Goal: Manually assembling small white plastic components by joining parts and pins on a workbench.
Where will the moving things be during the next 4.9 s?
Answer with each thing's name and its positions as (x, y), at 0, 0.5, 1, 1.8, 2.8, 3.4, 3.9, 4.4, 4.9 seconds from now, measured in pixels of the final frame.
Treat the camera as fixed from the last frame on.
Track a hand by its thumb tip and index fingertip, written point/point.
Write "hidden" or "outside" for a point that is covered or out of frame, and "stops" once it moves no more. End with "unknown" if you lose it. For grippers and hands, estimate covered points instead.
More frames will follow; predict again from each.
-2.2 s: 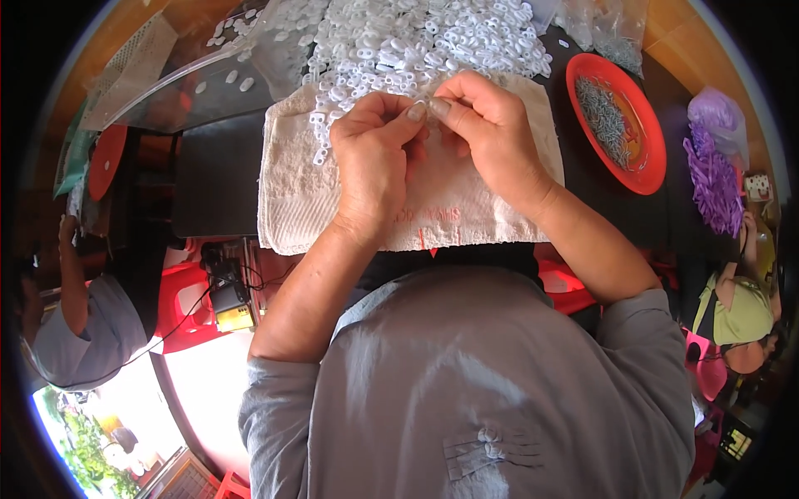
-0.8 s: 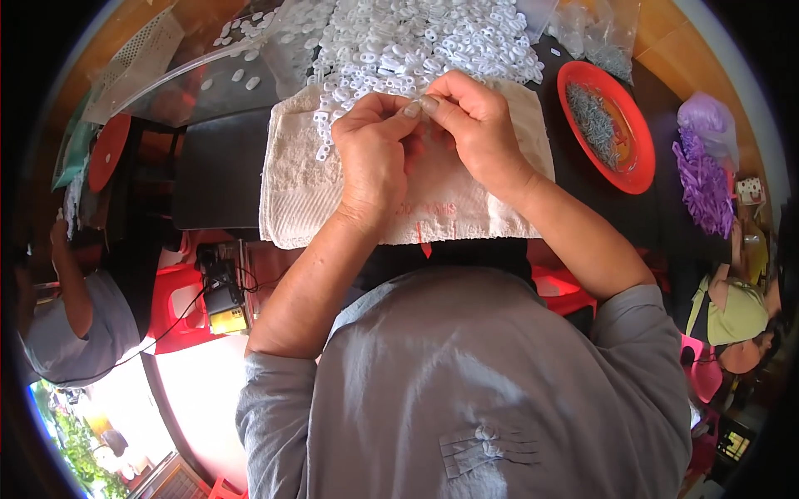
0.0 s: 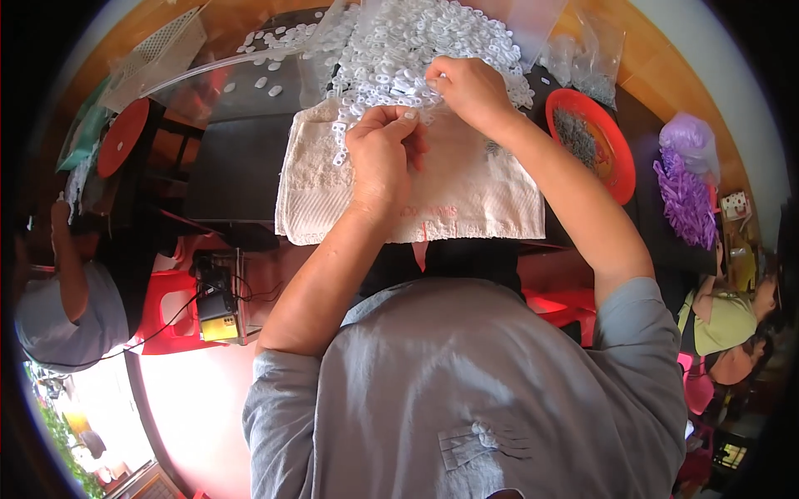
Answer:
white oval plastic cap: hidden (431, 81) (450, 130) (454, 110) (451, 114) (446, 114) (447, 120) (445, 119) (445, 113)
left hand: (410, 114)/(411, 118) (410, 114)/(412, 117) (406, 112)/(409, 115) (427, 119)/(426, 122) (434, 124)/(434, 129) (435, 121)/(435, 125) (439, 131)/(438, 133) (437, 128)/(436, 133) (434, 122)/(435, 128)
right hand: (435, 83)/(432, 82) (436, 88)/(437, 82) (479, 113)/(473, 106) (459, 110)/(458, 108) (459, 115)/(455, 111) (456, 115)/(446, 120) (453, 117)/(448, 128) stops

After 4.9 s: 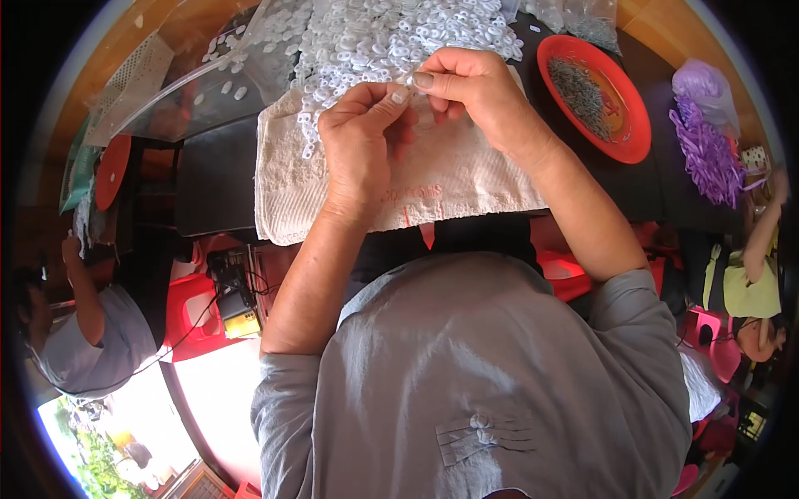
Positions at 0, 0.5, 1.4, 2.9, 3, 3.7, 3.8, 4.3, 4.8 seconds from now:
white plastic piece with holes: (408, 82) (410, 87) hidden (429, 107) (428, 108) (184, 3) outside hidden hidden
white oval plastic cap: (411, 80) (412, 86) hidden (429, 107) (428, 108) (184, 3) outside hidden hidden
left hand: (401, 91)/(404, 98) (402, 96)/(404, 102) (354, 86)/(359, 94) (433, 122)/(421, 104) (432, 121)/(421, 105) outside outside (491, 119)/(492, 111) (427, 66)/(427, 78)
right hand: (417, 81)/(421, 93) (416, 83)/(423, 96) (416, 124)/(423, 120) (434, 94)/(441, 110) (434, 95)/(440, 111) (493, 20)/(486, 37) (481, 11)/(480, 33) (513, 3)/(512, 26) (456, 71)/(439, 54)

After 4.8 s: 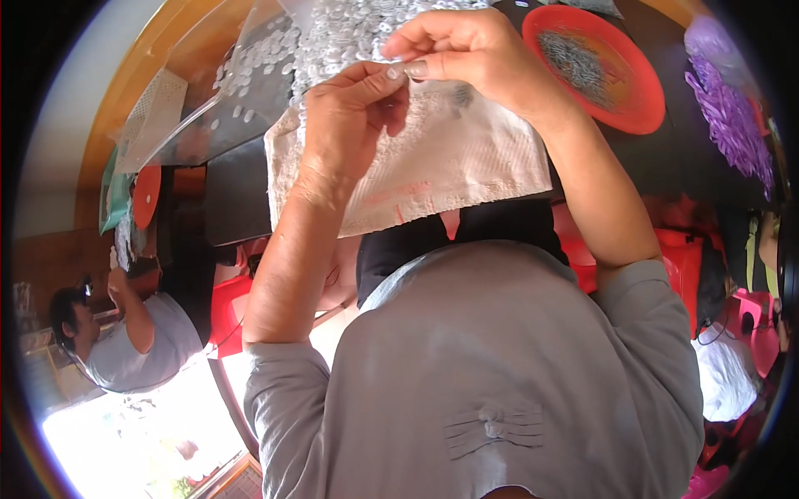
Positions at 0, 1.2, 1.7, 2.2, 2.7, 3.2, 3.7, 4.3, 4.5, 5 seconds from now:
white plastic piece with holes: hidden hidden (376, 105) (394, 84) (391, 87) (386, 93) (390, 89) (389, 93) stops
left hand: (396, 68)/(400, 78) (316, 171)/(311, 165) (374, 109)/(378, 109) (385, 89)/(390, 86) (385, 92)/(387, 90) (386, 97)/(384, 97) (385, 96)/(387, 92) (385, 98)/(387, 94) (386, 100)/(389, 99) (385, 103)/(386, 105)
right hand: (407, 72)/(385, 59) (422, 112)/(419, 110) (404, 87)/(397, 86) (415, 75)/(404, 74) (413, 78)/(403, 76) (405, 89)/(399, 90) (404, 83)/(403, 85) (405, 88)/(404, 86) (407, 89)/(407, 86) (397, 96)/(400, 97)

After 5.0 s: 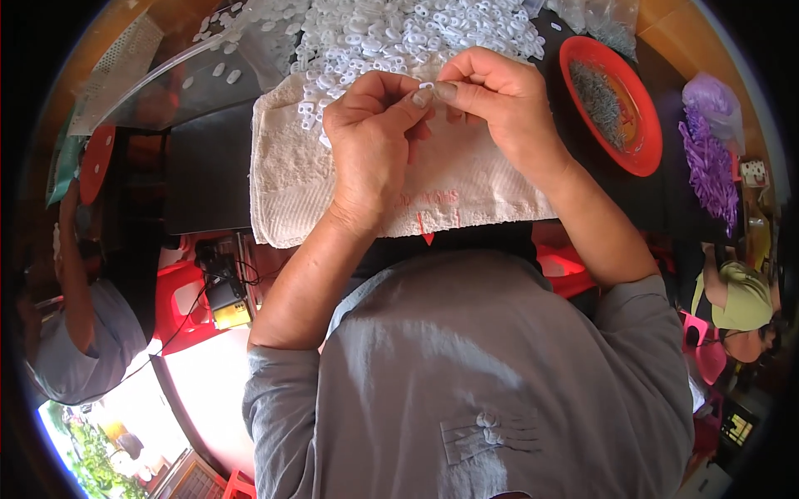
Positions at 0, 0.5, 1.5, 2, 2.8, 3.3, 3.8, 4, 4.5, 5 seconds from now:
white oval plastic cap: hidden hidden hidden hidden hidden hidden (447, 87) (447, 87) (442, 71) (437, 56)
left hand: (423, 92)/(423, 96) (421, 84)/(420, 90) (415, 87)/(420, 94) (413, 86)/(415, 94) (408, 81)/(410, 90) (395, 78)/(398, 85) (391, 77)/(394, 84) (393, 77)/(396, 84) stops
right hand: (441, 89)/(442, 91) (449, 74)/(442, 75) (444, 74)/(446, 78) (548, 44)/(537, 34) (472, 27)/(471, 21) (463, 77)/(460, 73) (455, 457)/(364, 469) outside (458, 80)/(455, 76) (446, 56)/(446, 58)

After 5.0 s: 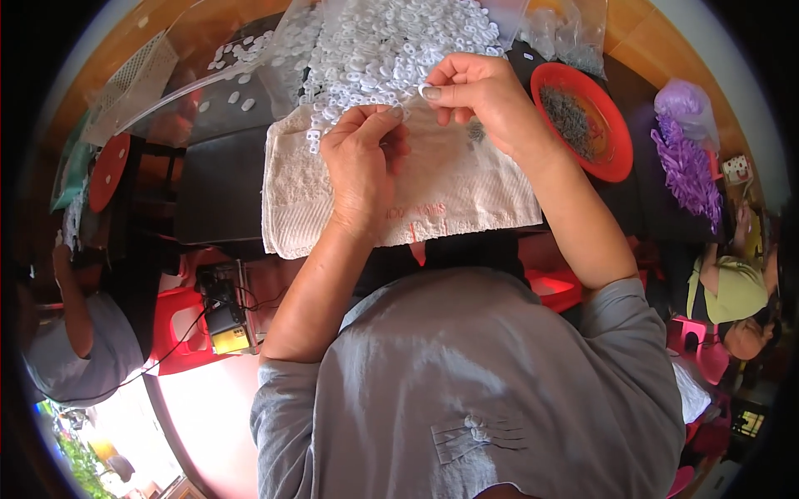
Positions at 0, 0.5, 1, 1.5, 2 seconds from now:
white oval plastic cap: (423, 91) (420, 100) (414, 105) (420, 103) (412, 103)
left hand: (392, 112)/(395, 118) (398, 112)/(400, 118) (402, 112)/(403, 114) (409, 111)/(408, 116) (403, 113)/(406, 115)
right hand: (431, 91)/(431, 93) (428, 98)/(426, 101) (425, 103)/(420, 106) (429, 103)/(426, 107) (422, 104)/(418, 108)

